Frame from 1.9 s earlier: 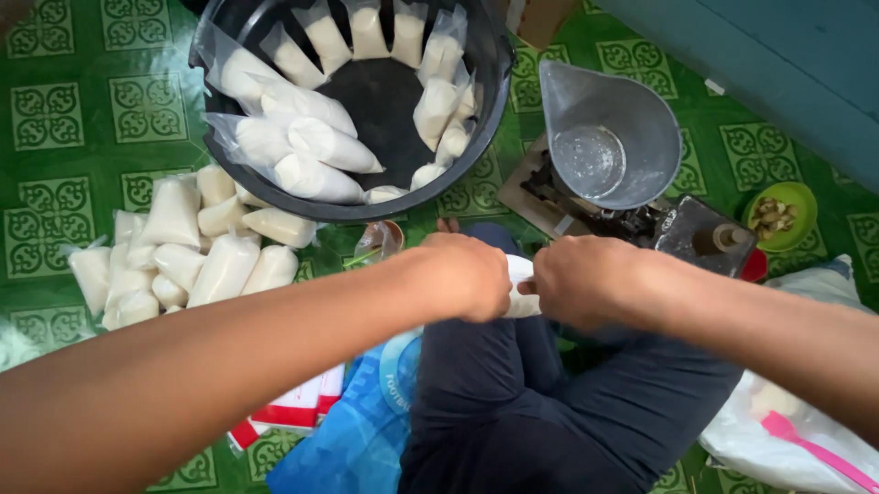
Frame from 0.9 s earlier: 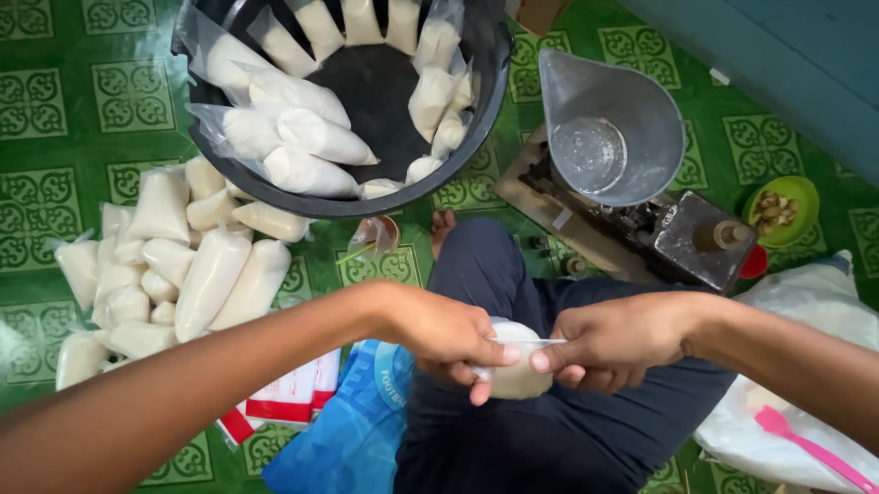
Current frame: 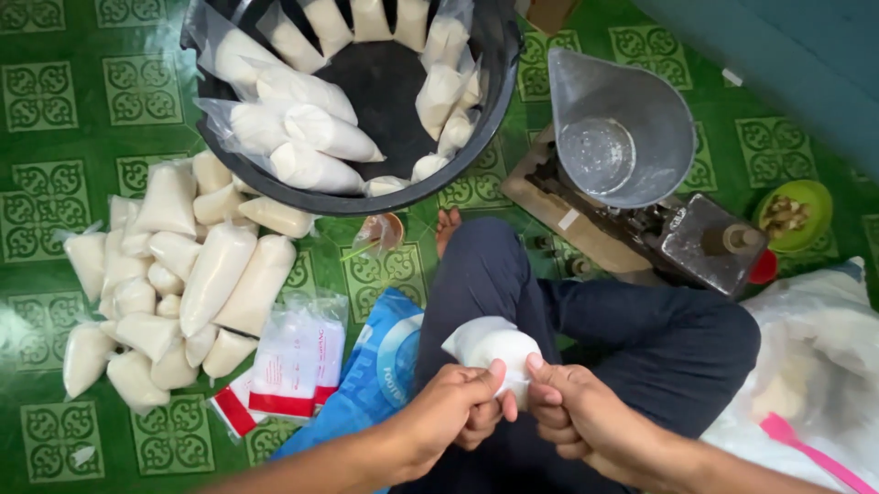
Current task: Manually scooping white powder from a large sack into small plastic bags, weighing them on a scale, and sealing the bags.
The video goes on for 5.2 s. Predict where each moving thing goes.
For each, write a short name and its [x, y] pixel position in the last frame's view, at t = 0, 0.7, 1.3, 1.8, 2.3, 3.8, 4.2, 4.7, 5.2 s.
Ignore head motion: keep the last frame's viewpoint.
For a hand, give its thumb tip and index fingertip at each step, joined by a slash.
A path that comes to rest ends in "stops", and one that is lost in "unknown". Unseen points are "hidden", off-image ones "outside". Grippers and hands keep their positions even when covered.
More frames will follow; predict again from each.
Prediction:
clear plastic bag of white powder: [494, 350] [492, 348] [492, 331] [722, 329] hidden [516, 275] [515, 277] [519, 279] [566, 263]
left hand: [500, 361]/[505, 413] [494, 371]/[493, 418] [488, 346]/[459, 365] [682, 324]/[633, 306] unknown
right hand: [537, 353]/[561, 400] [527, 377]/[525, 421] [503, 367]/[509, 390] [603, 365]/[636, 380] outside [561, 264]/[578, 276] [533, 271]/[563, 296] [535, 280]/[566, 297] [564, 296]/[582, 327]

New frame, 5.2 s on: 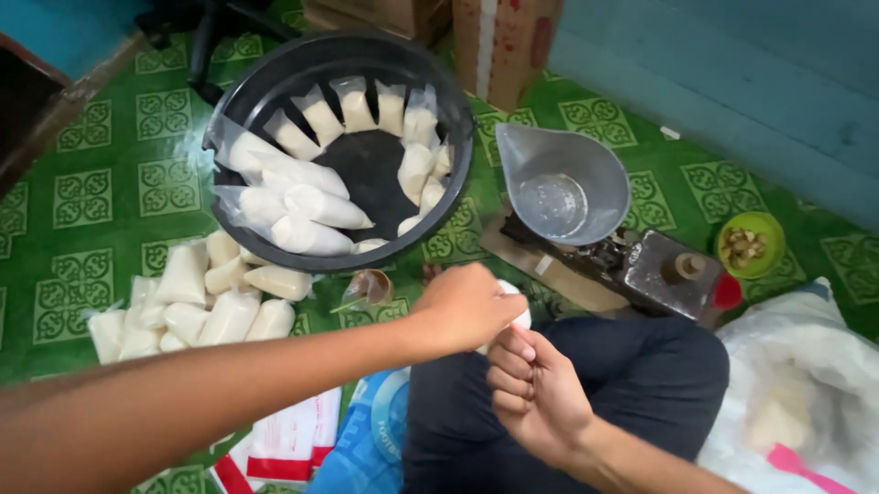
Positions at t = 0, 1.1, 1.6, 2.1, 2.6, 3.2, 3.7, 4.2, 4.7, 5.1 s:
clear plastic bag of white powder: [512, 307] [526, 367] [484, 304] [484, 309] [476, 318] [482, 318] [482, 317] [485, 318] [482, 323] [482, 329]
left hand: [512, 305]/[485, 328] [535, 411]/[508, 420] [483, 298]/[470, 319] [473, 304]/[459, 327] [457, 311]/[472, 338] [472, 315]/[484, 316] [470, 312]/[484, 309] [483, 311]/[470, 294] [477, 318]/[472, 310] [485, 325]/[476, 318]
right hand: [516, 332]/[531, 353] [552, 333]/[588, 327] [514, 301]/[524, 294] [501, 305]/[531, 326] [504, 313]/[504, 342] [516, 306]/[489, 312] [519, 325]/[491, 313] [503, 303]/[522, 254] [486, 313]/[494, 301] [491, 318]/[493, 314]

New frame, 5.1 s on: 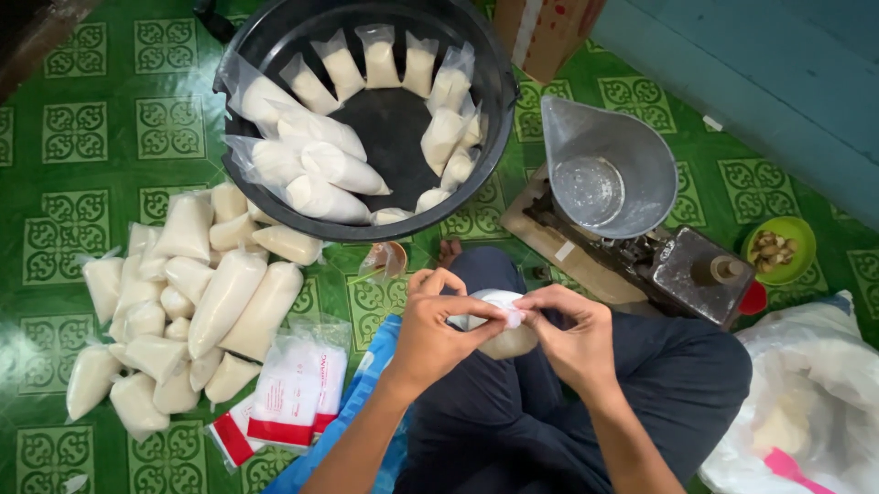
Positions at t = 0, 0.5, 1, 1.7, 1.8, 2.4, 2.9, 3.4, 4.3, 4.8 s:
left hand: [508, 323]/[500, 315] [503, 322]/[505, 312] [506, 323]/[486, 310] [499, 336]/[487, 336] [499, 340]/[491, 337] [513, 333]/[520, 317] [502, 334]/[496, 330] [492, 334]/[480, 311] [502, 333]/[502, 311] [484, 298]/[489, 309]
right hand: [512, 312]/[516, 309] [521, 335]/[507, 310] [513, 310]/[509, 319] [511, 331]/[524, 335] [508, 335]/[524, 337] [514, 326]/[528, 341] [513, 339]/[525, 348] [531, 353]/[543, 353] [516, 346]/[529, 345] [518, 323]/[537, 333]

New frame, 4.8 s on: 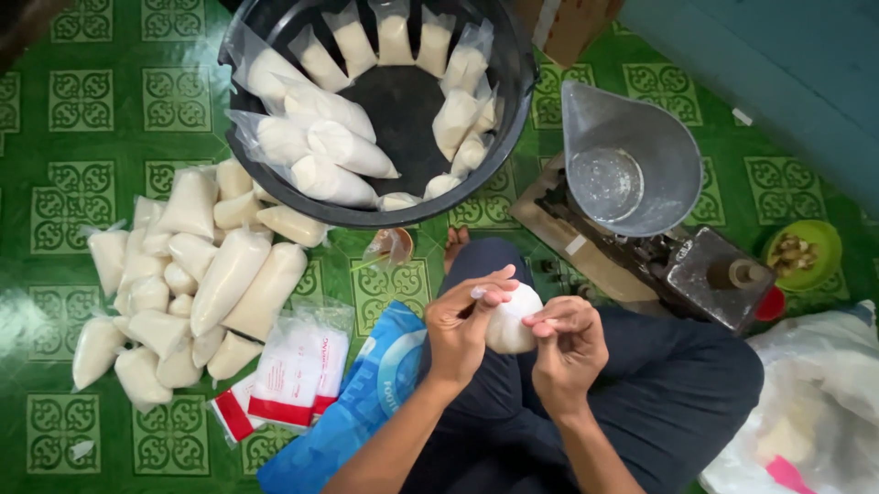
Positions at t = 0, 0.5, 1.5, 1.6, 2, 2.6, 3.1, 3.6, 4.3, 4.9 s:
clear plastic bag of white powder: [511, 318] [509, 316] [502, 308] [504, 309] [509, 312] [527, 308] [526, 289] [538, 290] [539, 293] [527, 294]
left hand: [502, 294]/[507, 306] [499, 304]/[500, 314] [515, 315]/[512, 293] [506, 314]/[510, 282] [514, 310]/[525, 294] [520, 296]/[530, 293] [499, 281]/[499, 290] [516, 280]/[530, 284] [542, 274]/[541, 281] [544, 284]/[532, 277]
right hand: [536, 320]/[556, 331] [547, 313]/[558, 318] [522, 333]/[526, 309] [522, 332]/[525, 305] [523, 328]/[523, 307] [549, 292]/[536, 300] [572, 277]/[552, 294] [585, 294]/[556, 304] [561, 275]/[582, 250] [550, 276]/[544, 276]

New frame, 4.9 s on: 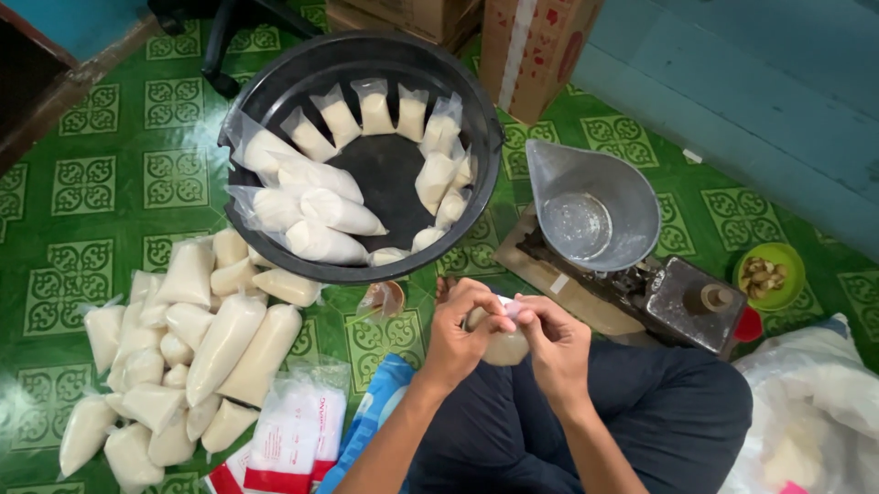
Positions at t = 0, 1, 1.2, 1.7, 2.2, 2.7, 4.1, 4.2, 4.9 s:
left hand: [513, 322]/[501, 316] [500, 328]/[490, 294] [500, 332]/[490, 292] [507, 334]/[506, 289] [497, 337]/[501, 324] [490, 329]/[485, 329] [496, 313]/[496, 306] [493, 307]/[491, 307] [488, 296]/[484, 297]
right hand: [520, 315]/[514, 315] [524, 331]/[509, 323] [517, 332]/[507, 318] [510, 331]/[510, 330] [505, 333]/[507, 331] [512, 317]/[497, 331] [496, 334]/[503, 321] [497, 330]/[503, 332] [495, 337]/[502, 338]

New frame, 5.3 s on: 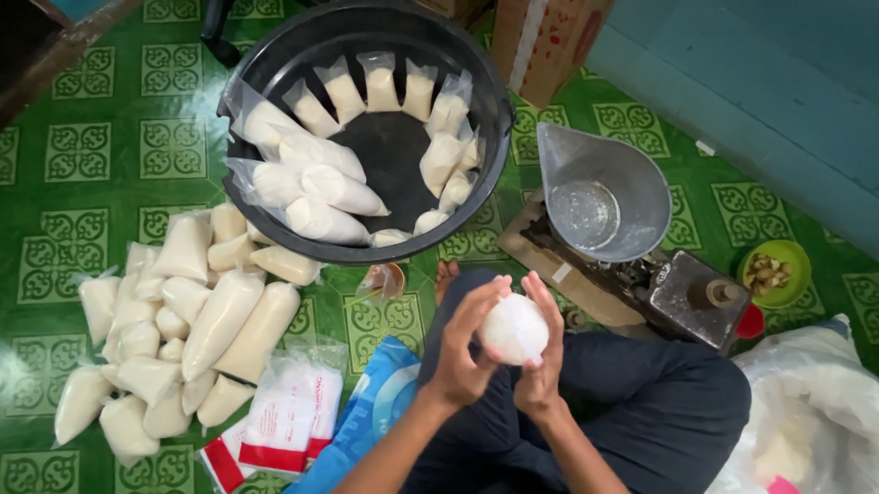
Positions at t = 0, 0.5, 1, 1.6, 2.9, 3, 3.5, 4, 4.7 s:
clear plastic bag of white powder: [514, 329] [507, 337] [511, 331] [509, 342] [489, 458] [474, 475] outside outside [311, 453]
left hand: [507, 352]/[507, 295] [519, 354]/[493, 311] [524, 345]/[498, 307] [528, 383]/[488, 305] [461, 448]/[471, 433] [462, 486]/[453, 453] outside outside outside
right hand: [533, 356]/[537, 290] [523, 348]/[506, 312] [524, 348]/[511, 306] [531, 356]/[510, 317] [556, 438]/[496, 452] [525, 471]/[495, 471] outside outside [314, 480]/[336, 467]

